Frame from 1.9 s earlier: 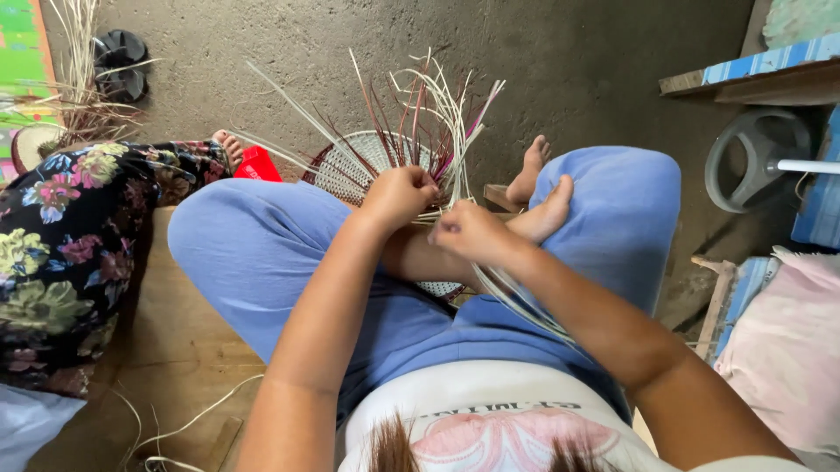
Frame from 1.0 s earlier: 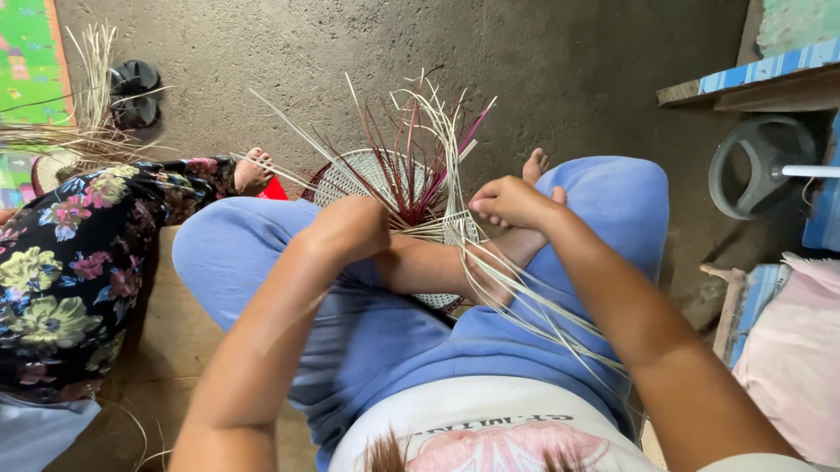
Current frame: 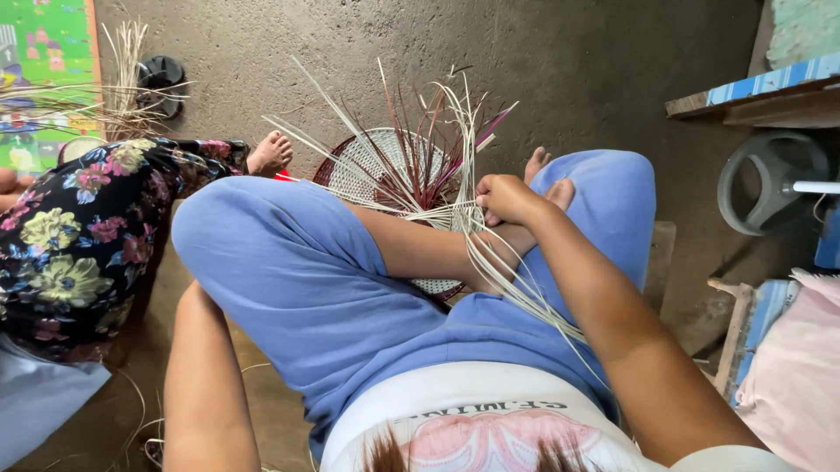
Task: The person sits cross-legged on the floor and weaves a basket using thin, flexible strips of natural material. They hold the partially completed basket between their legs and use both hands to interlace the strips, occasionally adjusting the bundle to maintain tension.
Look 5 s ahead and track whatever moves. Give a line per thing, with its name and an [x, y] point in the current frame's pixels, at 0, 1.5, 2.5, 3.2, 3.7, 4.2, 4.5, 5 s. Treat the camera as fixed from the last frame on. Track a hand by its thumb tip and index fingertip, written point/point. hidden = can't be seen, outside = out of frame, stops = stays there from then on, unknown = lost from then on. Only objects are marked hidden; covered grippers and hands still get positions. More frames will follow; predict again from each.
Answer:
partly woven basket with cream and maroon strips: [423, 194] [443, 206] [443, 206] [441, 208] stops
left hand: [206, 238]/[201, 232] [474, 234]/[475, 232] [478, 242]/[480, 241] [478, 239]/[481, 243] [479, 242]/[481, 239] [473, 234]/[474, 241] [472, 235]/[471, 253] [476, 237]/[467, 252]
right hand: [479, 200]/[477, 199] [474, 229]/[475, 218] [505, 184]/[500, 189] [484, 249]/[494, 250] [486, 197]/[487, 183] [475, 231]/[481, 228] [469, 255]/[469, 244] [485, 260]/[499, 251]

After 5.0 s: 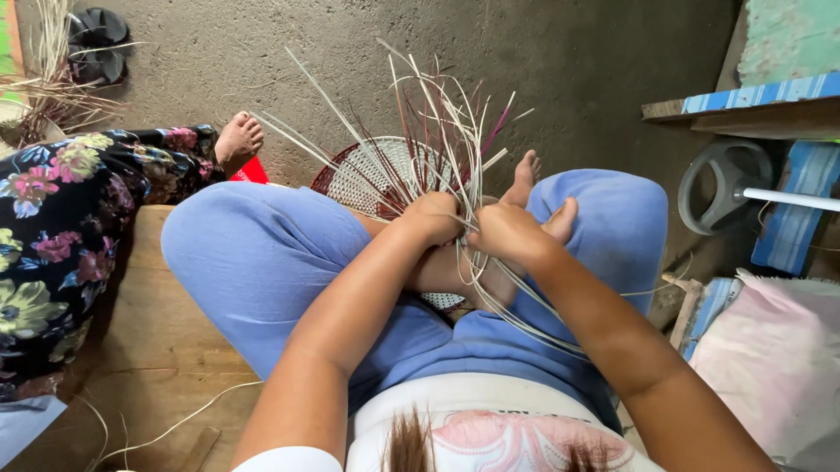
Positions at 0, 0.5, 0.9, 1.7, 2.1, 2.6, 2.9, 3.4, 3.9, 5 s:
right hand: [469, 242]/[483, 233] [474, 175]/[476, 162] [455, 235]/[468, 212] [474, 215]/[479, 208] [482, 136]/[477, 143] [460, 229]/[501, 173] [482, 214]/[486, 205] [477, 246]/[491, 239] [494, 145]/[495, 147] outside/[512, 58]

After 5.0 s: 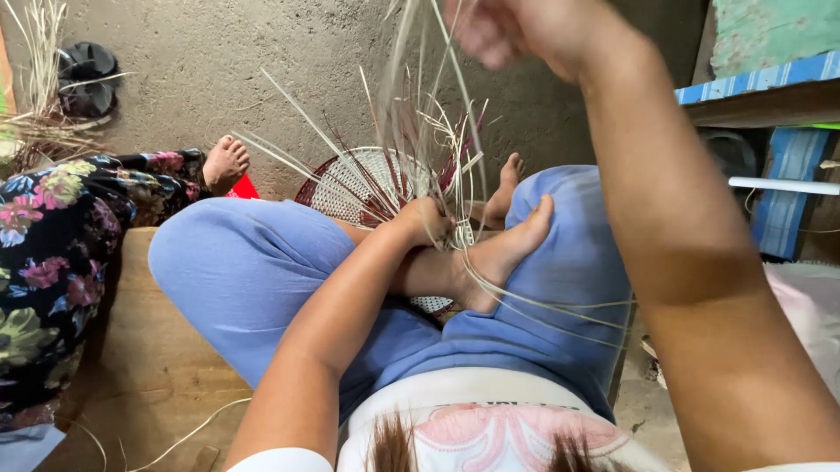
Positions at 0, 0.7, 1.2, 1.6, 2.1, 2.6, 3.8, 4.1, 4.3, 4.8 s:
left hand: [448, 227]/[446, 226] [451, 215]/[449, 227] [449, 216]/[444, 215] [447, 211]/[443, 212] [450, 214]/[445, 217] [456, 204]/[451, 214] [455, 206]/[453, 211] [456, 208]/[452, 213] [453, 206]/[453, 210] [453, 211]/[444, 220]
right hand: outside/[474, 63] [463, 242]/[457, 214] [484, 146]/[470, 138] [473, 211]/[477, 183] [475, 200]/[529, 154] [466, 203]/[469, 201] [460, 200]/[469, 199] [468, 201]/[479, 202] [460, 200]/[472, 198] [464, 174]/[467, 173]

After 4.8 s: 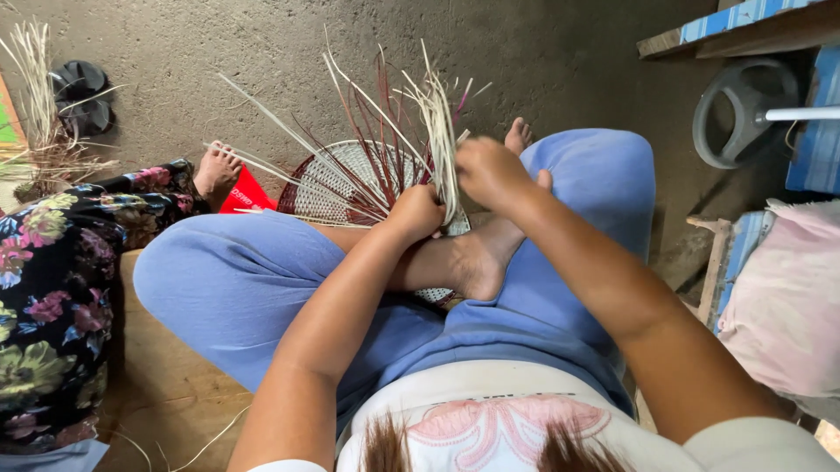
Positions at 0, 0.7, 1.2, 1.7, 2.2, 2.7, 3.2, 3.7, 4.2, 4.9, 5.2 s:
partly woven basket with cream and maroon strips: [396, 185] [397, 182] [386, 187] [395, 207] [398, 223] [394, 207] [399, 206] [391, 203] [389, 203] [381, 201] [377, 199]
left hand: [449, 207]/[441, 218] [447, 205]/[441, 212] [451, 162]/[438, 165] [412, 80]/[420, 78] [315, 2]/outside [565, 320]/[573, 319] [433, 236]/[427, 225] [439, 223]/[431, 225] [442, 218]/[433, 221] [428, 205]/[420, 209] [427, 203]/[421, 210]
right hand: [456, 166]/[460, 165] [460, 198]/[460, 196] [419, 190]/[450, 129] [425, 181]/[419, 172] [567, 241]/[554, 243] outside [465, 227]/[458, 221] [444, 237]/[439, 228] [442, 209]/[445, 203] [439, 203]/[437, 207] [436, 204]/[432, 204]

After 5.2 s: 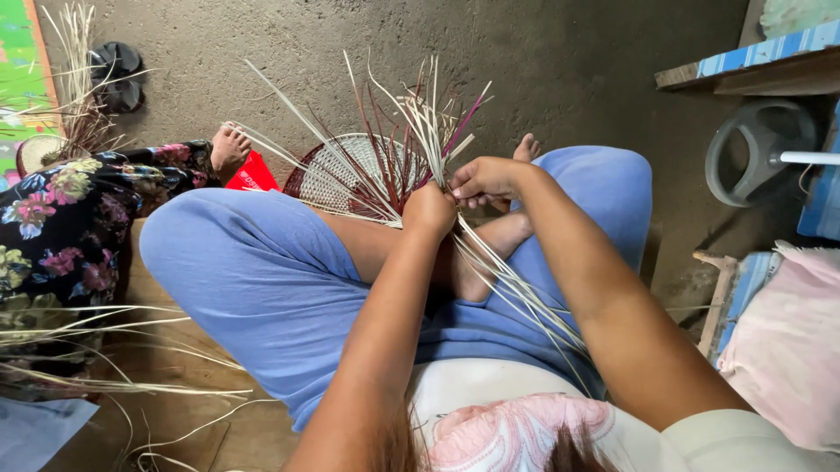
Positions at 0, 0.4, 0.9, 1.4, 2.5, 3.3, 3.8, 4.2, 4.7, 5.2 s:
partly woven basket with cream and maroon strips: [399, 185] [400, 187] [405, 190] [414, 196] [410, 199] [412, 190] [413, 190] [418, 191] [418, 185] [415, 184]
left hand: [447, 191]/[440, 199] [455, 200]/[447, 210] [459, 215]/[459, 221] [465, 218]/[463, 226] [466, 217]/[458, 226] [470, 221]/[474, 220] [457, 222]/[449, 219] [452, 213]/[450, 218] [474, 205]/[482, 203] [449, 214]/[457, 211]
right hand: [454, 197]/[451, 196] [457, 200]/[458, 202] [523, 138]/[527, 147] [624, 105]/[626, 113] [481, 213]/[481, 213] [625, 189]/[607, 204] [470, 213]/[476, 218] [526, 158]/[532, 165] [629, 73]/[633, 72] [482, 208]/[484, 213]

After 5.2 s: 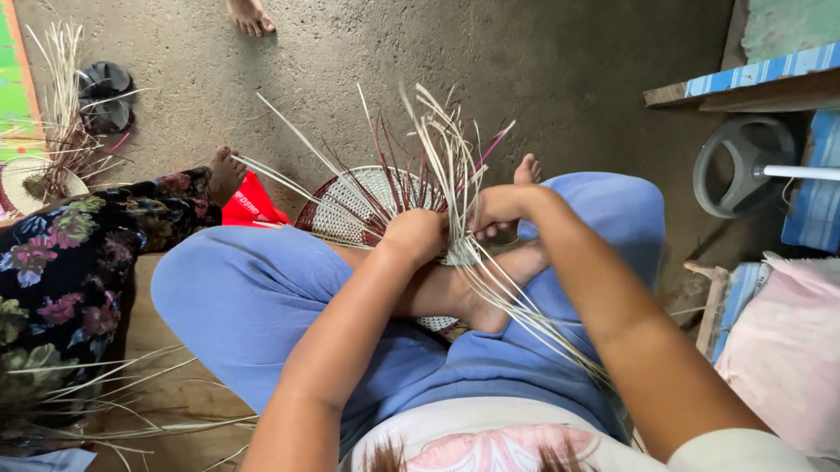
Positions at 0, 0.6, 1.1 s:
left hand: [441, 236]/[448, 233] [452, 229]/[460, 227] [462, 230]/[469, 233]
right hand: [473, 229]/[475, 233] [491, 180]/[528, 170] [582, 109]/[579, 111]

